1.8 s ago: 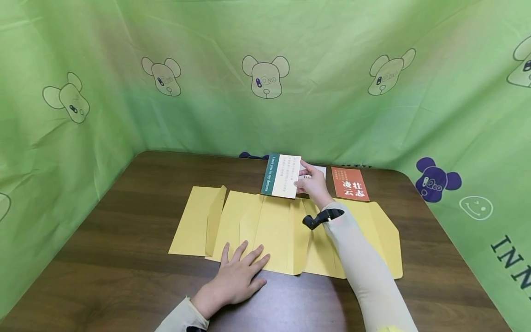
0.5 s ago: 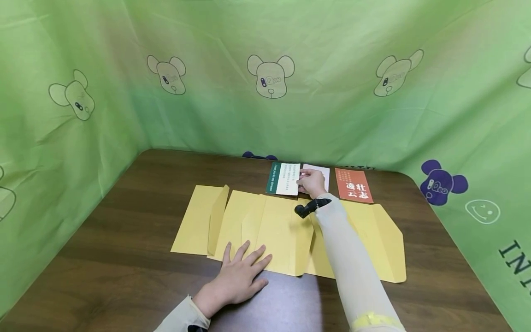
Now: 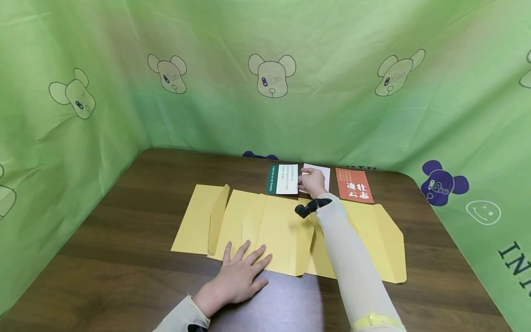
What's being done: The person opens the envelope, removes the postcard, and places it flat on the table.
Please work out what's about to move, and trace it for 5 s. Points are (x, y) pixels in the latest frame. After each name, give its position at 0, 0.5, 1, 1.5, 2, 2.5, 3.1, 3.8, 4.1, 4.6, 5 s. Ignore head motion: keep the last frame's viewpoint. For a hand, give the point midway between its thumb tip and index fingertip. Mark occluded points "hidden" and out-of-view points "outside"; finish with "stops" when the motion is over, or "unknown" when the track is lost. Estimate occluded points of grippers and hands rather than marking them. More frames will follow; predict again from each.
right hand: (314, 173) (314, 173) (307, 171) (286, 185) (260, 219) (262, 230) (277, 233) (272, 229) (271, 226) stops

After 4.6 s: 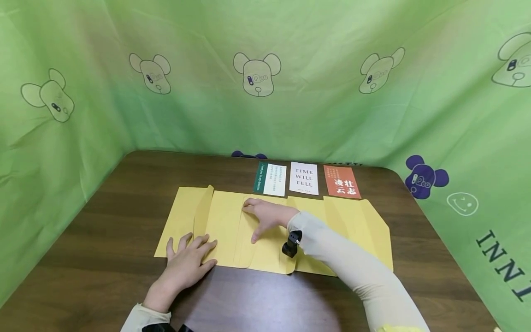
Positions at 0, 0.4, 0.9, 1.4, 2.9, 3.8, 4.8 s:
right hand: (261, 225) (260, 224) (261, 228) (262, 229) (263, 228) (263, 212) (265, 211)

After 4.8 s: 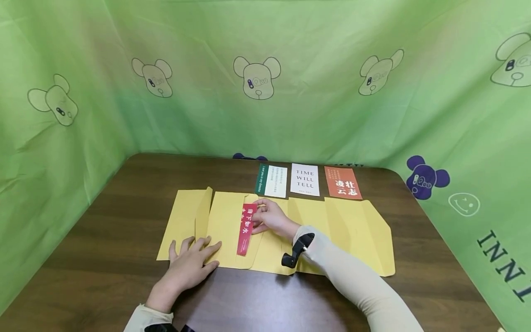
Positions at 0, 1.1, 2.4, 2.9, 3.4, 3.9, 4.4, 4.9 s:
red postcard: (246, 228) (247, 228) (252, 225) (269, 214) (261, 192) (244, 174) stops
right hand: (266, 212) (265, 224) (277, 221) (295, 207) (290, 188) (272, 176) (266, 176) (267, 180)

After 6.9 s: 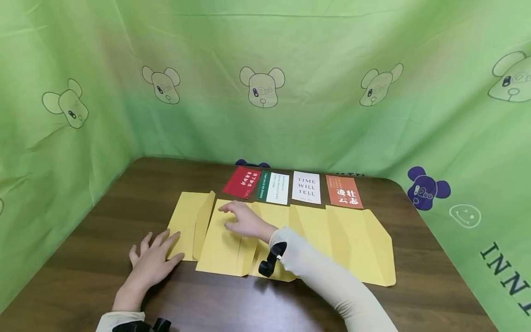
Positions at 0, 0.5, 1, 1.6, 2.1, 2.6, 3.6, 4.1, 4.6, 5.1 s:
right hand: (236, 217) (218, 235) (215, 239) (229, 240) (225, 239) (226, 231) stops

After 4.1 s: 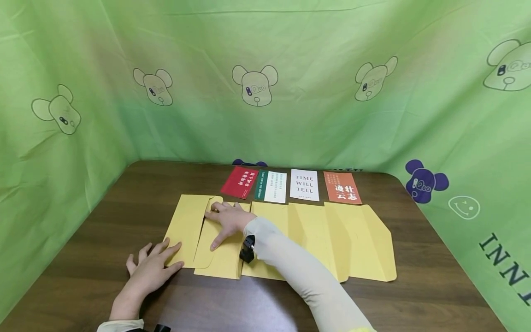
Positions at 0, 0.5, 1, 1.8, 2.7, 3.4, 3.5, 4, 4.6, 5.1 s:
right hand: (221, 231) (221, 232) (222, 233) (224, 233) (222, 222) (222, 216) (222, 217) (218, 219) (223, 218) (231, 215)

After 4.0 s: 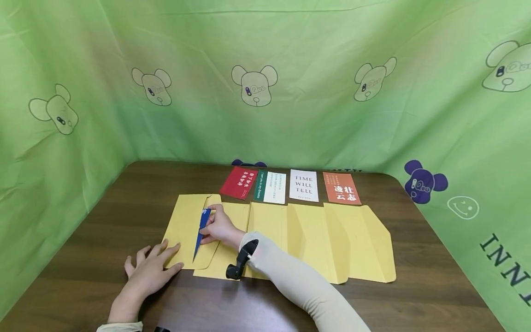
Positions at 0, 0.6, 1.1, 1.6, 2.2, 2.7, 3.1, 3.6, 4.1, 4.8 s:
blue postcard: (203, 225) (205, 233) (209, 232) (213, 230) (224, 226) (223, 218) (216, 203) (213, 198) (209, 195) (204, 183)
right hand: (217, 219) (222, 219) (230, 215) (238, 211) (248, 206) (248, 198) (242, 192) (238, 190) (235, 190) (229, 193)

